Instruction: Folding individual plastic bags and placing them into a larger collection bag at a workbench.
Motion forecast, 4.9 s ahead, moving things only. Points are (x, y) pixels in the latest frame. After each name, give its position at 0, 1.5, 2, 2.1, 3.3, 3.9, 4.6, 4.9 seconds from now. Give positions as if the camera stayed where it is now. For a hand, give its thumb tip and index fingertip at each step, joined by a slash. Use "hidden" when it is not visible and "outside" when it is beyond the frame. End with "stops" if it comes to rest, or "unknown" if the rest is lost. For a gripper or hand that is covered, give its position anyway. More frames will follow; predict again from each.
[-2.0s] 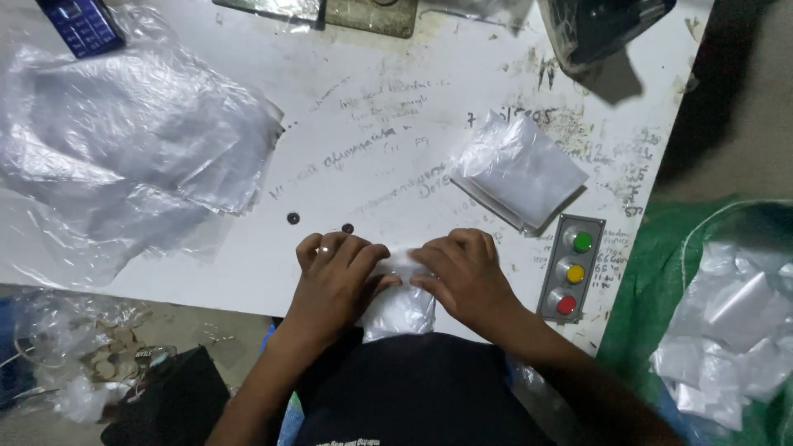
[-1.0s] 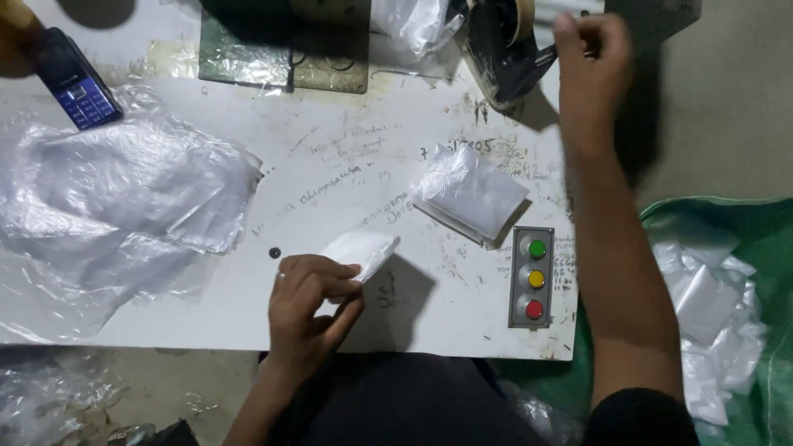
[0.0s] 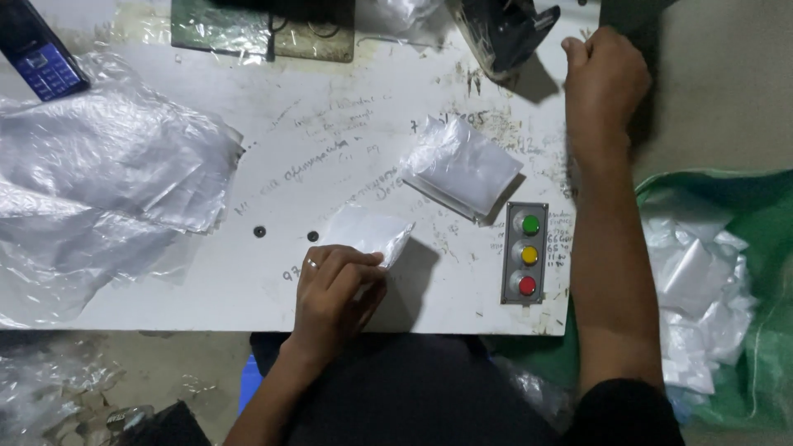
folded clear plastic bag packet: (367, 238) (436, 229) (418, 224) (409, 224) hidden hidden hidden hidden
stack of folded plastic packets: (461, 167) (440, 196) (413, 202) (405, 205) hidden hidden hidden hidden
bundle of clear plastic bags: hidden hidden hidden hidden outside outside (564, 169) (452, 343)
bundle of clear plastic bags: hidden hidden hidden hidden hidden outside (372, 189) (360, 182)
left hand: (382, 268)/(375, 277) (418, 271)/(398, 177) (417, 238)/(385, 190) (407, 237)/(376, 199) outside outside (369, 157)/(301, 108) (430, 355)/(427, 302)
right hand: (569, 38)/(585, 62) (437, 260)/(447, 158) (416, 220)/(428, 206) (405, 225)/(418, 212) (552, 159)/(557, 137) outside (540, 206)/(578, 179) (512, 364)/(474, 363)

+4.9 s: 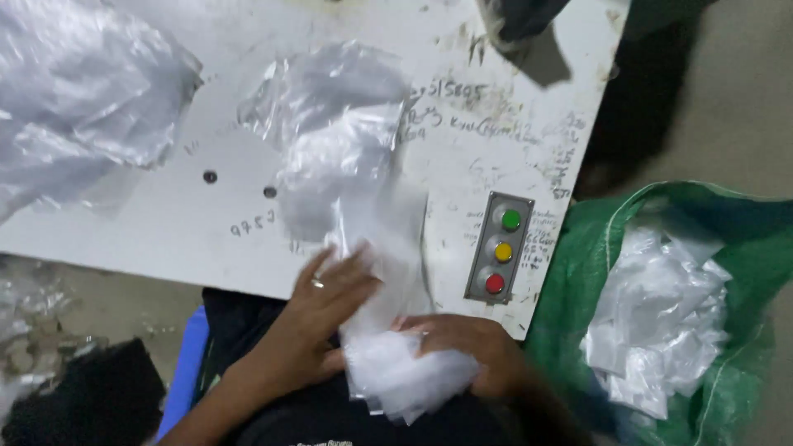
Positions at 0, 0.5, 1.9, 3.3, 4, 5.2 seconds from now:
bundle of clear plastic bags: (396, 334) (375, 332) (450, 235) (431, 234) (437, 197) (415, 242)
left hand: (374, 343)/(380, 286) (363, 354)/(360, 327) (129, 92)/(112, 104) (382, 205)/(386, 216) (465, 236)/(460, 225) (412, 232)/(420, 224)
right hand: (453, 369)/(417, 359) (417, 323)/(386, 312) (442, 252)/(452, 220) (456, 254)/(470, 225) (462, 255)/(448, 249) (425, 272)/(459, 225)

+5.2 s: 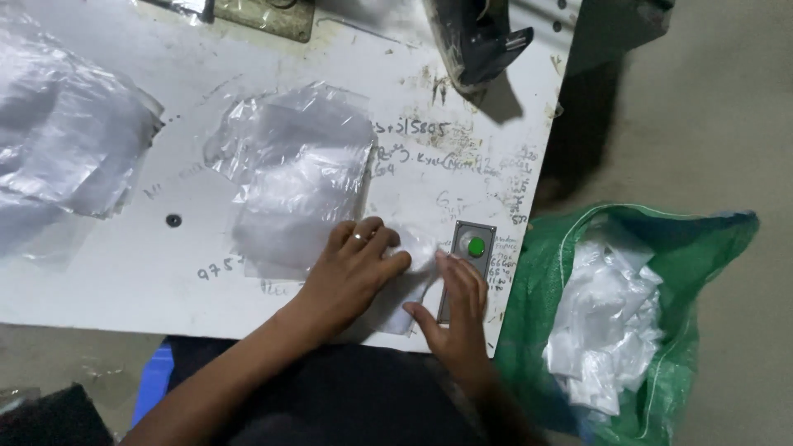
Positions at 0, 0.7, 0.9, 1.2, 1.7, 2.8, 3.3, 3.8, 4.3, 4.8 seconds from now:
bundle of clear plastic bags: (399, 279) (398, 312) (416, 284) (419, 246) (414, 241) hidden hidden hidden hidden hidden
bundle of clear plastic bags: (300, 176) (300, 176) (300, 176) (300, 176) (300, 176) (313, 178) (366, 321) (357, 358) (427, 243) (414, 257)
left hand: (395, 268)/(403, 260) (396, 298)/(386, 283) (398, 303)/(392, 298) (420, 277)/(412, 283) (445, 273)/(431, 288) (305, 163)/(229, 101) (328, 307)/(333, 300) (333, 348)/(309, 373) (360, 302)/(311, 239) (252, 217)/(254, 223)
right hand: (407, 305)/(439, 260) (412, 292)/(415, 262) (497, 189)/(506, 175) outside/(509, 30) (547, 183)/(531, 208) (508, 286)/(526, 265) (383, 348)/(398, 270) (372, 363)/(346, 354) (416, 272)/(422, 270) (393, 277)/(411, 243)

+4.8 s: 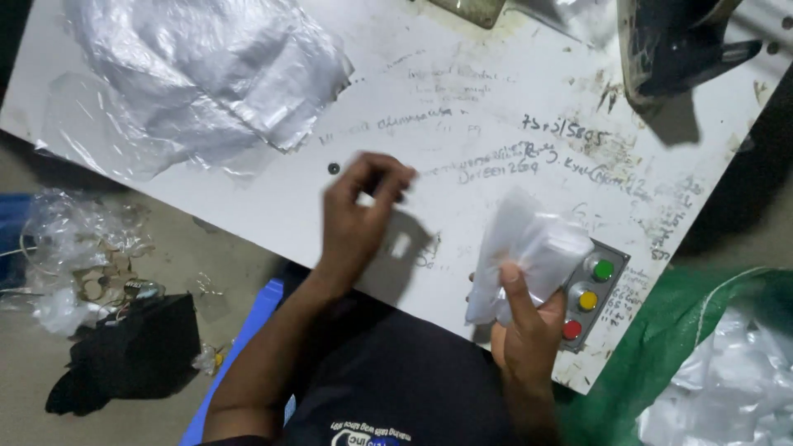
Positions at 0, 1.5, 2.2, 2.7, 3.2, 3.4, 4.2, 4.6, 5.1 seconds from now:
bundle of clear plastic bags: (527, 258) (440, 265) (467, 243) (429, 234) (446, 238) (497, 229) (536, 206) (498, 219) (458, 284)
left hand: (407, 172)/(407, 178) (447, 221)/(442, 235) (485, 238)/(480, 227) (491, 292)/(498, 286) (516, 314)/(520, 298) (507, 311)/(516, 294) (513, 229)/(523, 185) (479, 211)/(498, 179) (455, 263)/(449, 254)
right hand: (511, 268)/(532, 242) (455, 291)/(439, 240) (467, 292)/(469, 272) (460, 302)/(458, 302) (462, 307)/(451, 306) (474, 297)/(471, 296) (532, 227)/(548, 214) (462, 268)/(494, 222) (473, 278)/(477, 265)

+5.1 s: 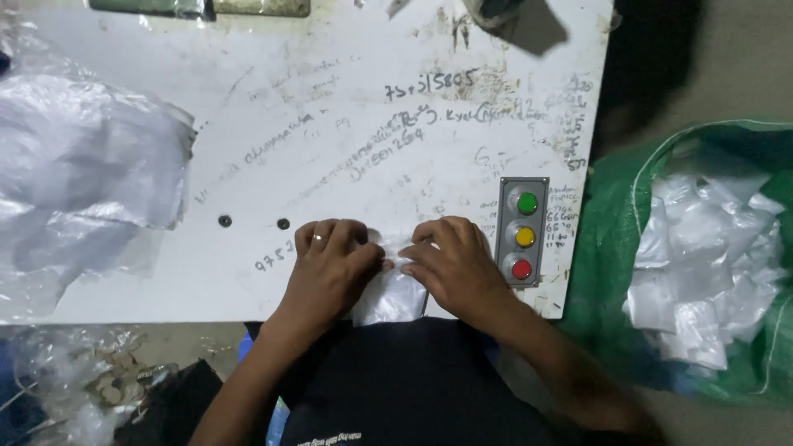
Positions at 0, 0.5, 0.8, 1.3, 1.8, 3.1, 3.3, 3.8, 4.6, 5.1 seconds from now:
bundle of clear plastic bags: (392, 282) (379, 289) (322, 220) (341, 220) (392, 221) (514, 228) (781, 226) (701, 297) stops
left hand: (382, 263)/(373, 257) (371, 274)/(368, 265) (333, 255)/(318, 273) (376, 253)/(368, 268) (405, 253)/(396, 261) (383, 251)/(374, 214) (361, 223)/(355, 206) (374, 159)/(372, 143) (340, 107)/(344, 106) (339, 116)/(344, 111)
right hand: (403, 271)/(404, 255) (415, 247)/(415, 214) outside (499, 31)/(516, 67) (408, 232)/(428, 242) (537, 251)/(551, 231) (765, 264)/(785, 251) (405, 212)/(398, 178) (372, 196)/(365, 174) (367, 202)/(357, 181)

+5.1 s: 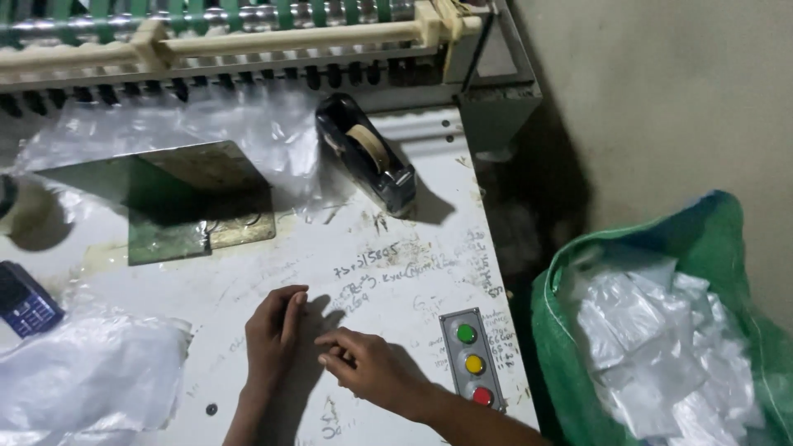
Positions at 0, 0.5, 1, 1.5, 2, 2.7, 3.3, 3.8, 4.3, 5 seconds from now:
bundle of clear plastic bags: (266, 139) (266, 139) (266, 139) (266, 139) (275, 133) (376, 306) outside (352, 421) (326, 445) (360, 432)
bundle of clear plastic bags: (93, 139) (93, 139) (93, 139) (92, 145) (76, 155) (298, 365) (275, 345) stops
left hand: (299, 298)/(304, 293) (298, 301)/(306, 295) (167, 279)/(205, 267) (94, 151)/(118, 172) (27, 142)/(41, 157) (269, 331)/(277, 297) outside outside/(340, 429) outside/(280, 418) (220, 406)/(227, 409)
right hand: (324, 361)/(316, 345) (315, 364)/(311, 349) (309, 350)/(314, 319) (315, 139)/(324, 152) (274, 150)/(311, 143) (408, 311)/(437, 269) (401, 427)/(403, 401) outside/(394, 404) (368, 440)/(385, 419) (371, 419)/(376, 400)

